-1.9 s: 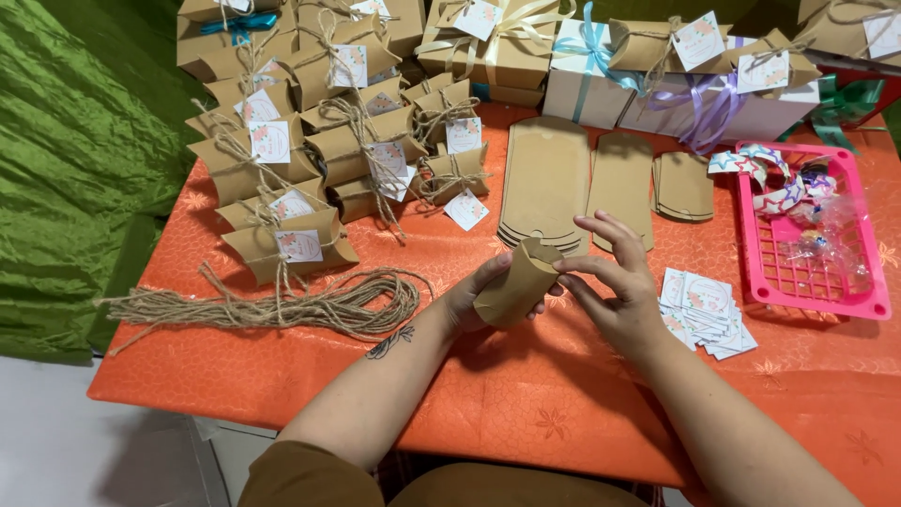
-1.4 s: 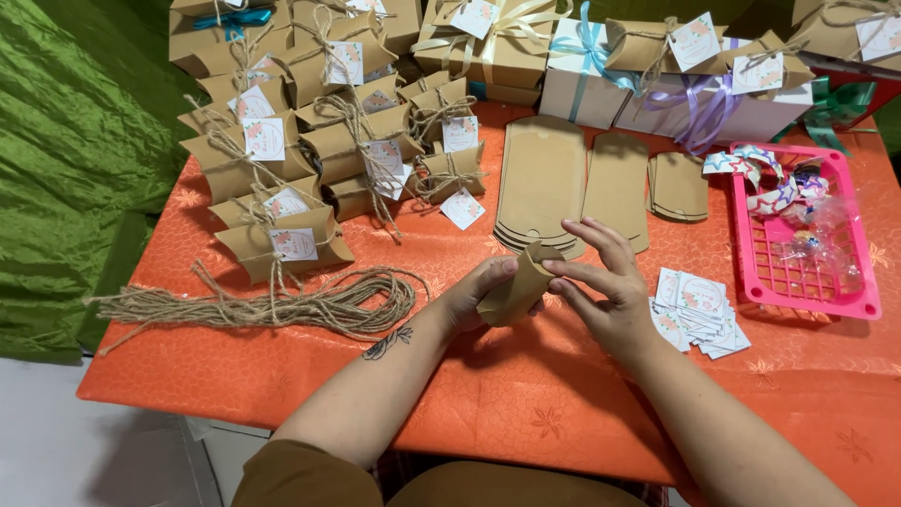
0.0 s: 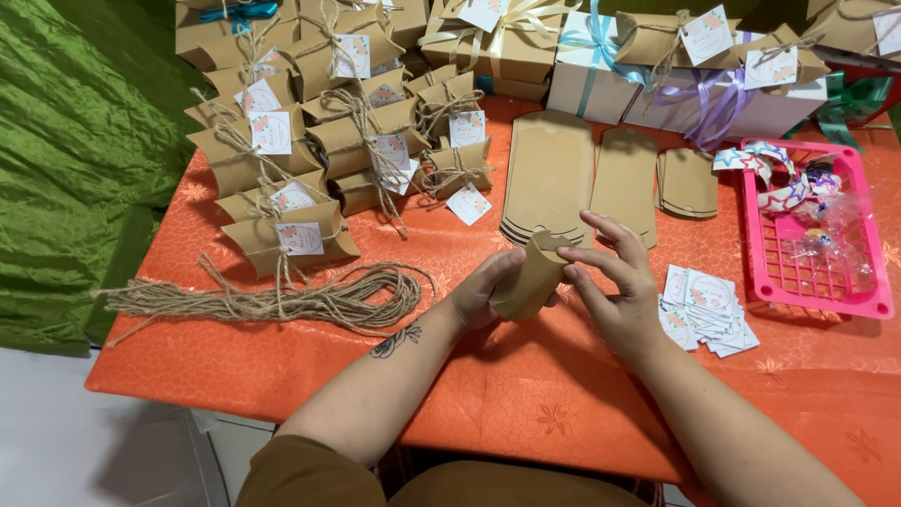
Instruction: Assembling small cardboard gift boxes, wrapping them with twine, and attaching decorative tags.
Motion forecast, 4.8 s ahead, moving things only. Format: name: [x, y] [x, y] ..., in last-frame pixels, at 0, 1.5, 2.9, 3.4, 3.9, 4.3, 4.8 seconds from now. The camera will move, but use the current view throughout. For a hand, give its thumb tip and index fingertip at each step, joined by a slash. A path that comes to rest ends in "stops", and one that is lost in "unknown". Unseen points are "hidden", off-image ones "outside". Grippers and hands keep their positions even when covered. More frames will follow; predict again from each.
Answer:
small kraft pillow box: [529, 279] [551, 283] [539, 274] [542, 279] [546, 271] [549, 281] [570, 289]
left hand: [530, 244]/[561, 256] [544, 256]/[573, 264] [548, 278]/[546, 229] [551, 285]/[554, 234] [551, 287]/[549, 226] [539, 260]/[547, 232] [565, 294]/[590, 257]
right hand: [569, 265]/[564, 251] [582, 245]/[571, 249] [544, 283]/[549, 239] [546, 281]/[550, 247] [538, 294]/[558, 229] [533, 298]/[545, 247] [585, 248]/[560, 241]

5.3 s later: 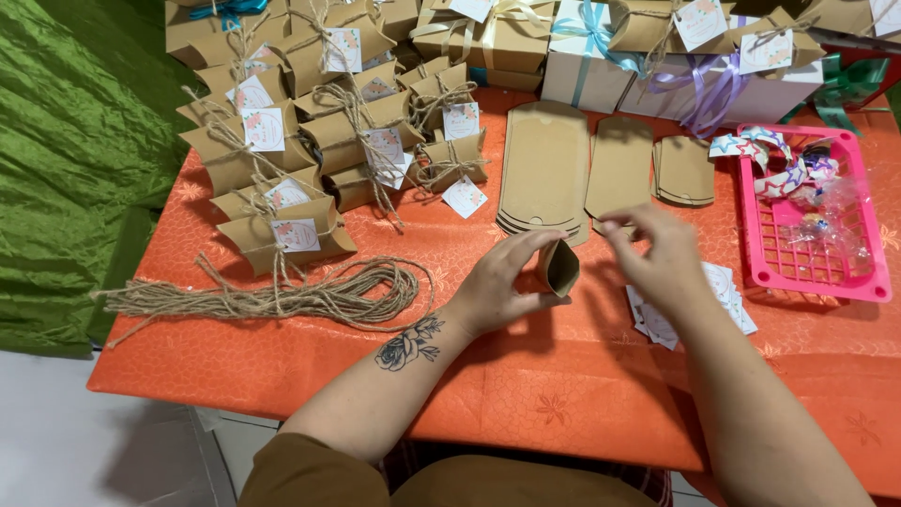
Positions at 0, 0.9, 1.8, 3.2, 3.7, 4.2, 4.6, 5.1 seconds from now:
small kraft pillow box: [558, 268] [550, 256] [535, 248] [539, 255] [537, 252] [537, 248] [538, 248] [547, 261]
trinket in clear plastic wrapper: [835, 196] [858, 176] [567, 223] [561, 253] [555, 253] hidden hidden hidden
left hand: [570, 303]/[563, 234] [563, 292]/[553, 225] [557, 281]/[537, 214] [554, 282]/[546, 218] [555, 282]/[540, 215] [557, 276]/[539, 210] [553, 276]/[540, 211] [554, 282]/[550, 228]
right hand: [603, 227]/[600, 220] [819, 200]/[848, 173] [580, 246]/[576, 229] [577, 261]/[570, 245] [571, 261]/[556, 250] [558, 271]/[565, 251] [553, 270]/[559, 267] [547, 268]/[564, 248]

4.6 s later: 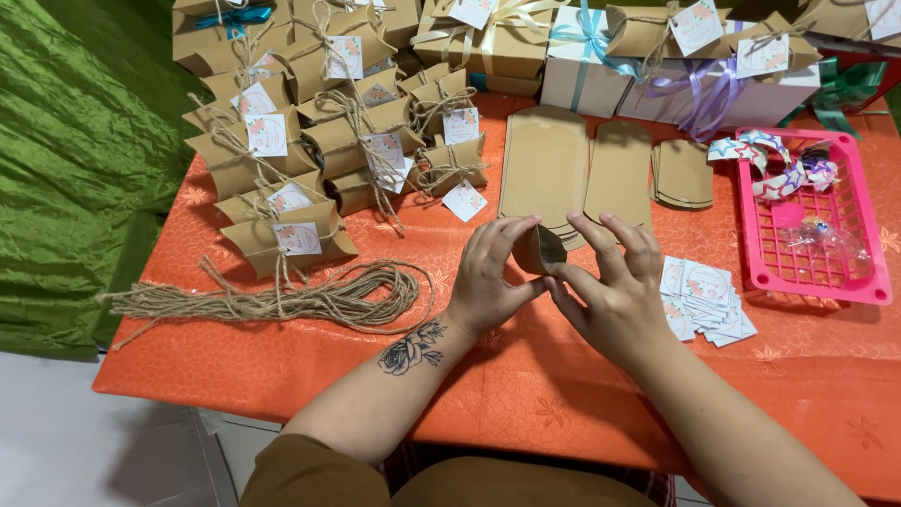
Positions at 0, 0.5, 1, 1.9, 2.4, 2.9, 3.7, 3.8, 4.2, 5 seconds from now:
small kraft pillow box: [538, 251] [549, 263] [548, 264] [545, 258] [547, 250] [550, 254] [548, 258] [548, 260] [551, 259] [550, 266]
left hand: [553, 278]/[539, 214] [554, 284]/[549, 230] [552, 289]/[548, 231] [551, 286]/[538, 229] [539, 246]/[532, 239] [537, 248]/[531, 248] [531, 247]/[527, 242] [532, 247]/[529, 241] stops
right hand: [552, 272]/[558, 269] [547, 271]/[563, 250] [544, 276]/[558, 255] [555, 267]/[573, 262] [566, 258]/[558, 249] [566, 253]/[583, 236] [565, 253]/[544, 232] stops

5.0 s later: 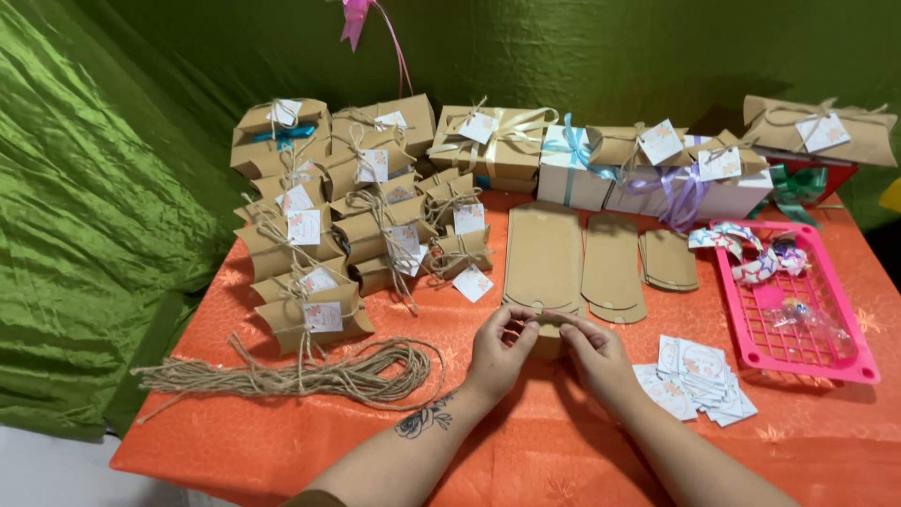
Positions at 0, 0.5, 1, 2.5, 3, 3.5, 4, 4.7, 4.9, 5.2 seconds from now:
small kraft pillow box: [549, 338] [546, 336] [545, 333] [541, 379] stops
strand of jute twine: hidden hidden hidden hidden hidden [412, 339] [416, 327] [636, 261] [635, 252] [592, 265]
left hand: [536, 323]/[536, 318] [533, 322]/[536, 316] [535, 315]/[541, 306] [538, 336]/[538, 320] [397, 365]/[392, 355] [409, 359]/[407, 353] [370, 363]/[378, 323] [359, 354]/[362, 336] [418, 337]/[420, 317] [579, 316]/[582, 260]
right hand: [560, 325]/[543, 308] [560, 323]/[537, 314] [558, 321]/[541, 304] [575, 338]/[562, 329] [518, 360]/[517, 358] [405, 346]/[415, 352] [421, 334]/[423, 339] [668, 266]/[666, 270] [663, 260]/[662, 265] [630, 276]/[628, 279]

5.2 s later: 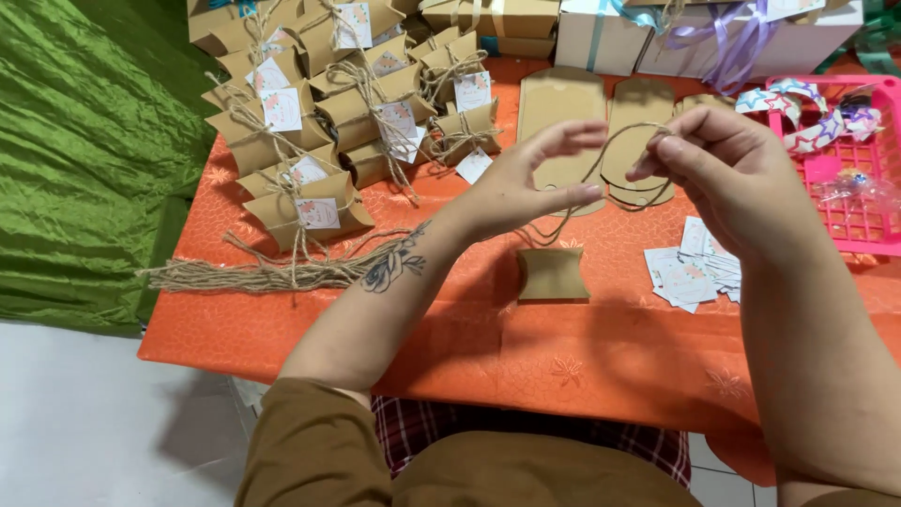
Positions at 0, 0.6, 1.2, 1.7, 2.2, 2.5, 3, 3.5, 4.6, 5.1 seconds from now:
small kraft pillow box: [552, 275] [552, 275] [552, 275] [552, 275] [552, 275] [552, 275] [552, 275] [552, 275] [556, 244] [565, 209]
strand of jute twine: [619, 134] [607, 146] [586, 162] [553, 209] [546, 237] [543, 239] [510, 267] [511, 278] [588, 265] [593, 213]
left hand: [600, 195]/[607, 128] [487, 135]/[484, 144] [487, 157]/[476, 161] [483, 214]/[470, 213] [481, 240]/[471, 240] [484, 240]/[483, 238] [486, 268]/[492, 268] [508, 297]/[503, 277] [523, 273]/[509, 269] [541, 241]/[548, 242]
right hand: [666, 144]/[663, 148] [760, 152]/[743, 138] [704, 157]/[702, 170] [624, 224]/[627, 199] [622, 232]/[616, 220] [612, 239]/[608, 233] [611, 268]/[606, 267] [591, 298]/[601, 281] [584, 271]/[604, 267] [586, 238]/[581, 236]

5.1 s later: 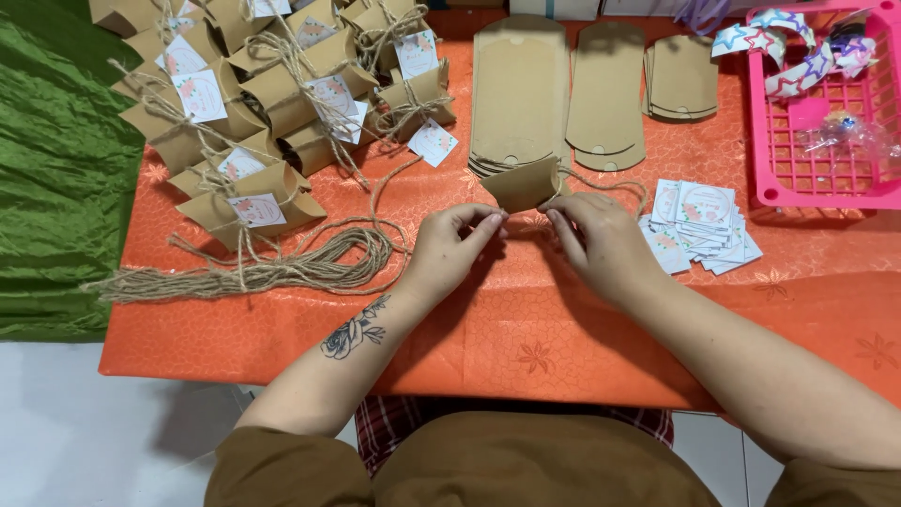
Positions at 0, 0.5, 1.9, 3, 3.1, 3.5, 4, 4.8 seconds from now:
small kraft pillow box: [522, 186] [545, 209] [526, 217] [539, 238] [536, 241] [529, 222] [532, 202] [540, 229]
strand of jute twine: [556, 186] [541, 193] [552, 205] [541, 244] [539, 245] [532, 218] [537, 198] [547, 226]
left hand: [502, 221]/[510, 220] [536, 231]/[537, 222] [531, 241]/[514, 218] [510, 243]/[509, 238] [507, 231]/[506, 225] [503, 214]/[498, 209] [494, 199]/[497, 194] [521, 246]/[524, 236]
right hand: [550, 213]/[546, 211] [551, 213]/[538, 211] [543, 229]/[545, 249] [553, 237]/[547, 204] [553, 241]/[543, 208] [565, 217]/[553, 176] [568, 205]/[560, 199] [563, 232]/[551, 217]

